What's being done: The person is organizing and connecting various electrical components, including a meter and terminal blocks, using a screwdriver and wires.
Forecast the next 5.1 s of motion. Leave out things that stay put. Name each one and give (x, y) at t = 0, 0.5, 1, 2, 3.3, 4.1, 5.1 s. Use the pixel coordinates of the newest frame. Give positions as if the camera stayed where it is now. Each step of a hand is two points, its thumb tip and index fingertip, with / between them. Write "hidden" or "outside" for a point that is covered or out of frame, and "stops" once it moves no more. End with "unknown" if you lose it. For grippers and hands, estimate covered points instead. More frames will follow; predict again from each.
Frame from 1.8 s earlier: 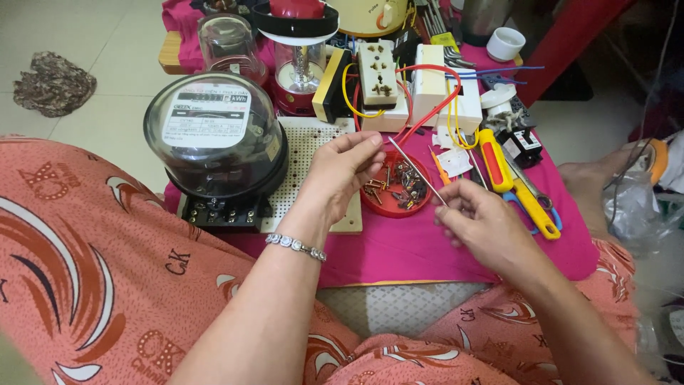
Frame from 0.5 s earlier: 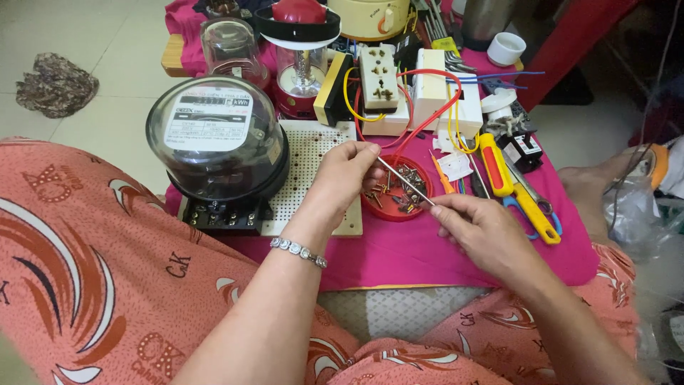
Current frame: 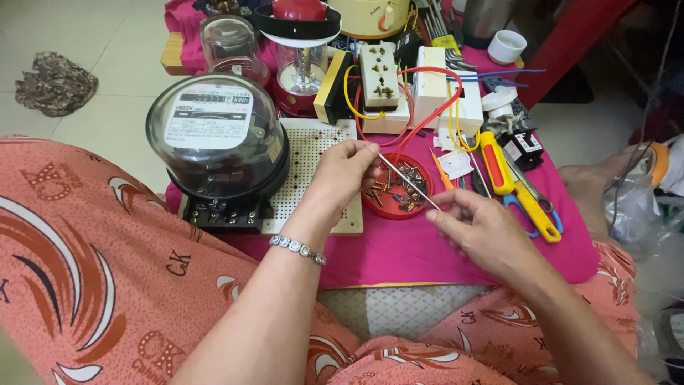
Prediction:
red-handled screwdriver: (438, 209) (436, 205) (436, 204) (437, 206) (434, 206) (438, 211) (461, 189)
right hand: (436, 217)/(433, 206) (442, 206)/(436, 222) (440, 209)/(436, 222) (436, 213)/(434, 216) (439, 209)/(431, 222) (443, 210)/(429, 229) (440, 203)/(441, 202)

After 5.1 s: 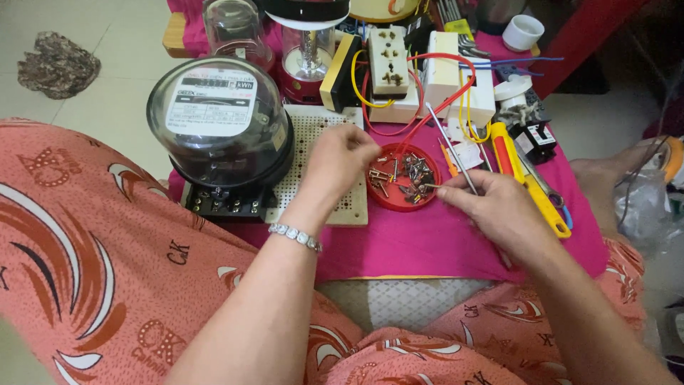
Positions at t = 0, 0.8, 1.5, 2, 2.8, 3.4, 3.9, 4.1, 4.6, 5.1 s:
red-handled screwdriver: (468, 182) (456, 183) (463, 192) (473, 181) (483, 148) (450, 138) (451, 158) (437, 170) (412, 178) (457, 166)
white socket block with scorched holes: (388, 60) (388, 60) (388, 60) (388, 60) (388, 60) (372, 90) (381, 113) (382, 118) (358, 73) (428, 119)
red wire: (460, 93) (463, 93) (410, 46) (431, 73) (440, 121) (425, 154) (429, 155) (420, 159) (397, 173) (324, 157)
left hand: (377, 150)/(372, 148) (377, 157)/(385, 149) (386, 135)/(390, 136) (392, 128)/(397, 129) (346, 148)/(345, 131) (341, 145)/(350, 130) (360, 138)/(350, 109) (370, 155)/(348, 112) (360, 94)/(335, 102) (428, 160)/(395, 122)
right hand: (446, 196)/(447, 195) (441, 197)/(436, 188) (464, 200)/(453, 189) (473, 194)/(462, 185) (463, 140)/(459, 138) (430, 130)/(419, 146) (419, 160)/(420, 149) (407, 171)/(406, 163) (387, 188)/(389, 199) (451, 122)/(430, 134)

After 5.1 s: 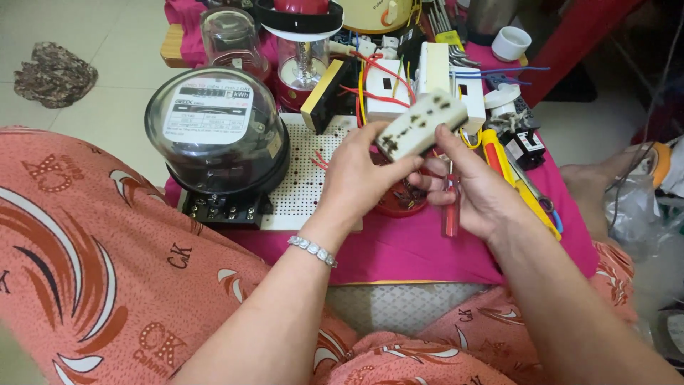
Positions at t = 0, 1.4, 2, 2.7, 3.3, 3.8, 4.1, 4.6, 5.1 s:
red-handled screwdriver: (450, 171) (478, 123) (475, 118) (470, 90) (506, 85) (446, 99) (447, 116) (475, 131) (520, 126)
yellow and black socket block: (325, 95) (325, 95) (317, 125) (318, 118) (326, 116) (340, 142) (355, 129) (427, 115) (476, 101)
white socket block with scorched holes: (421, 125) (457, 72) (452, 75) (454, 70) (491, 67) (413, 76) stops
red wire: (321, 163) (408, 159) (395, 209) (388, 230) (388, 230) (388, 230) (388, 230) (396, 254) (403, 241)
left hand: (422, 165)/(389, 128) (405, 175)/(389, 168) (366, 236)/(364, 222) (353, 143)/(336, 115) (345, 147)/(311, 102) (368, 138)/(343, 126) (359, 127)/(348, 116) (371, 143)/(366, 140) (345, 188)/(305, 194)
right hand: (444, 128)/(423, 140) (465, 94)/(471, 100) (453, 103)/(474, 85) (433, 99)/(450, 72) (463, 102)/(482, 78) (417, 117)/(426, 83) (418, 121)/(419, 111) (454, 116)/(442, 126) (510, 103)/(496, 107)

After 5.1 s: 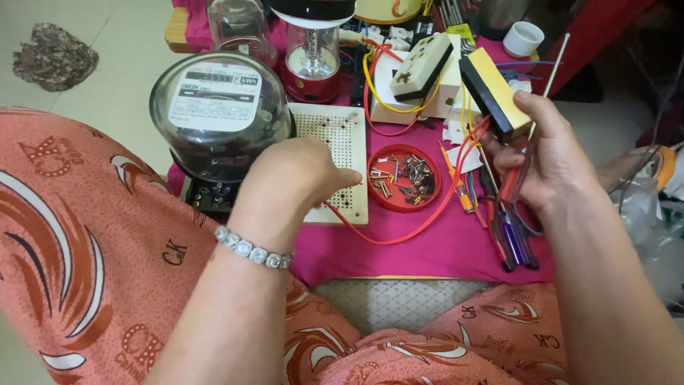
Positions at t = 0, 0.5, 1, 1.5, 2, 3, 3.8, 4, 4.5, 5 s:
red-handled screwdriver: (534, 123) (558, 131) (498, 190) (457, 185) (452, 168) (463, 224) (456, 227) stops
yellow and black socket block: (495, 93) (524, 95) (491, 135) (443, 139) (421, 121) (390, 133) stops
red wire: (411, 235) (421, 239) (414, 163) (334, 75) (313, 81) stops
left hand: (351, 180)/(310, 185) (352, 178)/(320, 197) (366, 119)/(375, 77) (376, 114)/(369, 123) (426, 150)/(402, 129) (381, 138)/(375, 128) (375, 147)/(378, 136) (376, 151)/(377, 131) (378, 153)/(379, 137) (376, 155)/(378, 139)
right hand: (525, 98)/(509, 102) (555, 100)/(525, 105) (517, 140)/(473, 143) (446, 148)/(438, 155) (434, 141)/(435, 149) (471, 232)/(462, 210) (463, 237)/(448, 211) (474, 224)/(445, 208) (463, 232)/(439, 206) (460, 232)/(438, 206)

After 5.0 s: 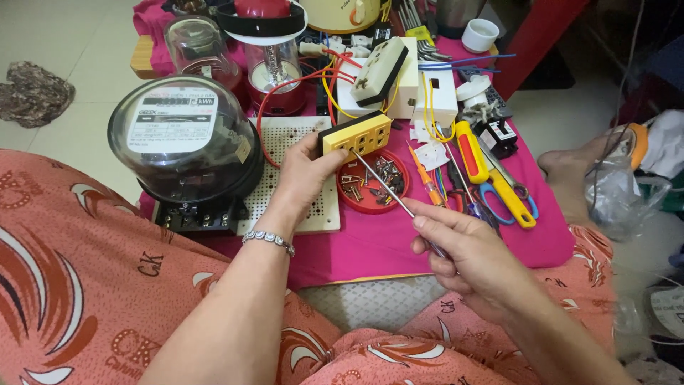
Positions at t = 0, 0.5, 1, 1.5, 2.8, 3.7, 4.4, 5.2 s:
left hand: (341, 158)/(342, 143) (339, 160)/(339, 139) (342, 156)/(339, 133) (340, 159)/(340, 140) (342, 158)/(341, 137) (341, 155)/(341, 136) (345, 159)/(342, 133) (348, 157)/(341, 129)
right hand: (422, 223)/(403, 201) (418, 242)/(406, 202) (431, 228)/(409, 217) (417, 236)/(409, 197) (427, 227)/(400, 217) (414, 245)/(410, 214) (422, 228)/(401, 243) (412, 225)/(407, 226)

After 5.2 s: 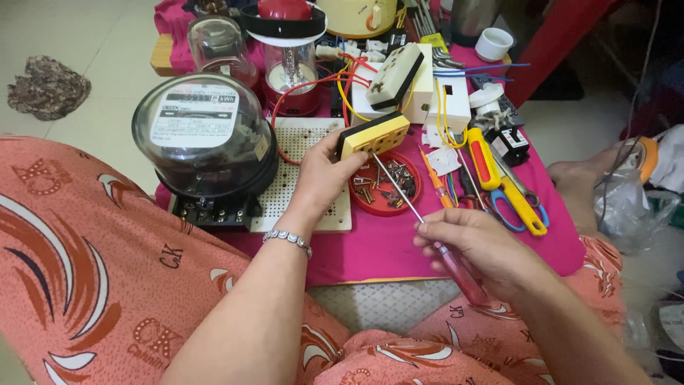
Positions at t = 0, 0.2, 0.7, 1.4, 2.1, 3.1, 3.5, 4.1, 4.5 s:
red-handled screwdriver: (426, 228) (424, 229) (426, 226) (432, 225) (403, 168) (400, 164) (401, 167) (399, 166) (408, 171)
right hand: (425, 228)/(419, 229) (427, 223)/(418, 223) (423, 215)/(415, 220) (428, 224)/(424, 227) (373, 156)/(372, 161) (369, 159)/(378, 161) (371, 155)/(379, 158) (369, 159)/(377, 163) (376, 171)/(383, 175)

